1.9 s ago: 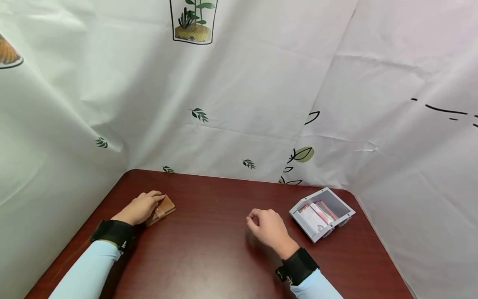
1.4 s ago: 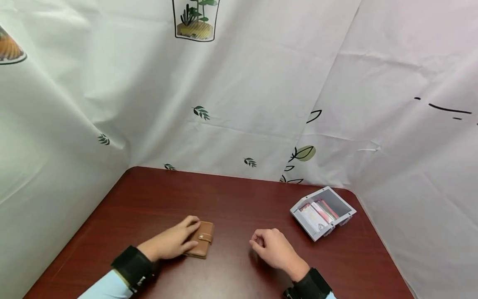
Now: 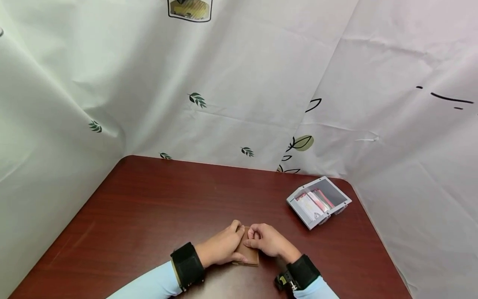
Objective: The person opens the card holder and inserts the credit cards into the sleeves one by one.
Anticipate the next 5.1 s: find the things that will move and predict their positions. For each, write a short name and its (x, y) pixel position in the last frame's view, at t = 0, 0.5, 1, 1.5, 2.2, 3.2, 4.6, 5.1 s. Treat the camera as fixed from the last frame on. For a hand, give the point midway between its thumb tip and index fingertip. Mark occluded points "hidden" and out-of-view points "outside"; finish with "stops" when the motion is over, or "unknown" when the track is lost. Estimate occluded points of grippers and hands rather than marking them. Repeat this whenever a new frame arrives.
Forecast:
brown leather card holder: (249, 248) (248, 246) (248, 246) (251, 249) (236, 246) (243, 246) (234, 244) (234, 244)
left hand: (248, 249) (248, 247) (251, 249) (261, 252) (217, 258) (250, 247) (219, 251) (220, 251)
right hand: (249, 246) (258, 244) (272, 249) (267, 250) (267, 249) (267, 248) (267, 246) (310, 201)

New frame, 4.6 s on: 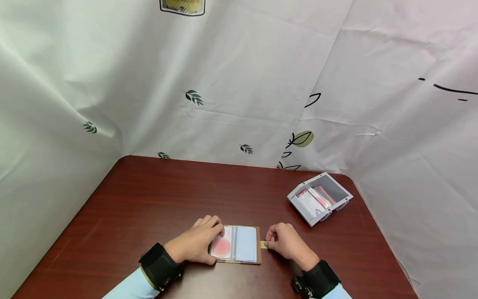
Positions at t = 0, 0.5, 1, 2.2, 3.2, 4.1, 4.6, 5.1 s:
white card: (311, 204) (308, 201) (310, 201) (280, 198) (231, 244) (238, 249) (245, 250) (245, 248)
right hand: (268, 245) (311, 198) (313, 200) (281, 198) (228, 244) (233, 248) (237, 248) (241, 241)

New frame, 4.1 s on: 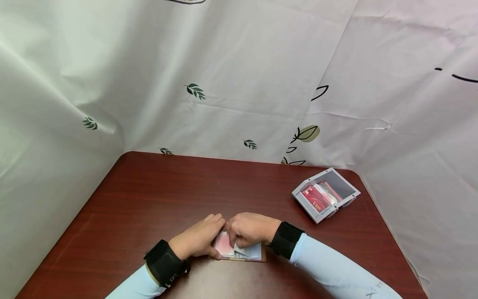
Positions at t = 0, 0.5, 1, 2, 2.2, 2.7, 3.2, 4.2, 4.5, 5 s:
brown leather card holder: (236, 249) (237, 247) (237, 243) (247, 243) (248, 242) (245, 241) (242, 241) (237, 241) stops
white card: (242, 248) (249, 249) (249, 247) (253, 244) (253, 243) (248, 241) (239, 237) hidden hidden hidden
red VIP card: (316, 199) (316, 199) (316, 199) (312, 197) (315, 195) (320, 194) (318, 192) (259, 222) (250, 230) (244, 237)
left hand: (223, 248) (222, 248) (223, 248) (256, 247) (256, 243) (255, 242) (246, 242) (225, 244) stops
right hand: (236, 247) (241, 247) (244, 239) (317, 197) (318, 196) (325, 190) (321, 188) (260, 213) (252, 223) (248, 232)

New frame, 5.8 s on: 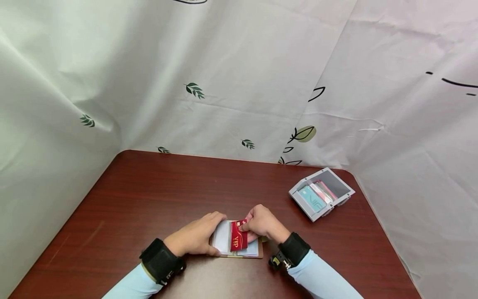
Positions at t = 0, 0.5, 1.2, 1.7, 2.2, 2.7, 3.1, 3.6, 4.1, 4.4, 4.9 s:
brown leather card holder: (229, 240) (239, 247) (237, 245) (237, 238) (236, 239) (237, 239) (237, 240) (237, 244) (239, 247) stops
red VIP card: (239, 236) (231, 237) (226, 236) stops
teal VIP card: (312, 199) (312, 199) (312, 199) (312, 199) (309, 196) (318, 189) (288, 195) (238, 237) (234, 243) stops
right hand: (243, 232) (236, 231) (234, 227) (307, 192) (315, 197) (323, 186) (291, 194) (239, 236) (230, 239) (228, 239) (232, 240)

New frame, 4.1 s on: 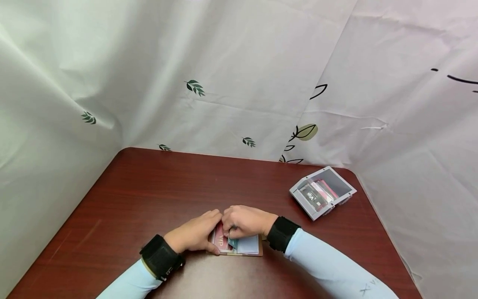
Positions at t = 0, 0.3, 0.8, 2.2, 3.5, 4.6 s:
teal VIP card: (233, 241) (233, 241) (235, 242) (247, 242) (246, 236) (248, 237)
black VIP card: (313, 197) (313, 197) (313, 197) (313, 197) (311, 195) (286, 204)
left hand: (222, 243) (222, 242) (222, 242) (222, 241) (225, 241) (247, 239)
right hand: (230, 237) (228, 237) (232, 237) (239, 240) (316, 194) (291, 202)

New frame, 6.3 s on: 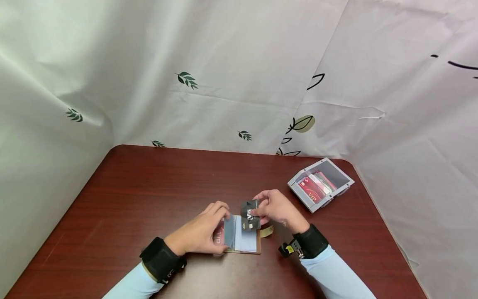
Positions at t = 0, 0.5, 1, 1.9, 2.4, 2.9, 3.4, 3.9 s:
teal VIP card: (229, 233) (221, 232) (220, 232) hidden hidden hidden hidden hidden
black VIP card: (250, 215) (240, 228) (237, 232) (222, 231) stops
left hand: (230, 236) (215, 239) (215, 238) (218, 235) (218, 237) stops
right hand: (254, 210) (243, 220) (242, 225) (232, 222) (231, 222) (255, 203) (312, 182) (318, 185)

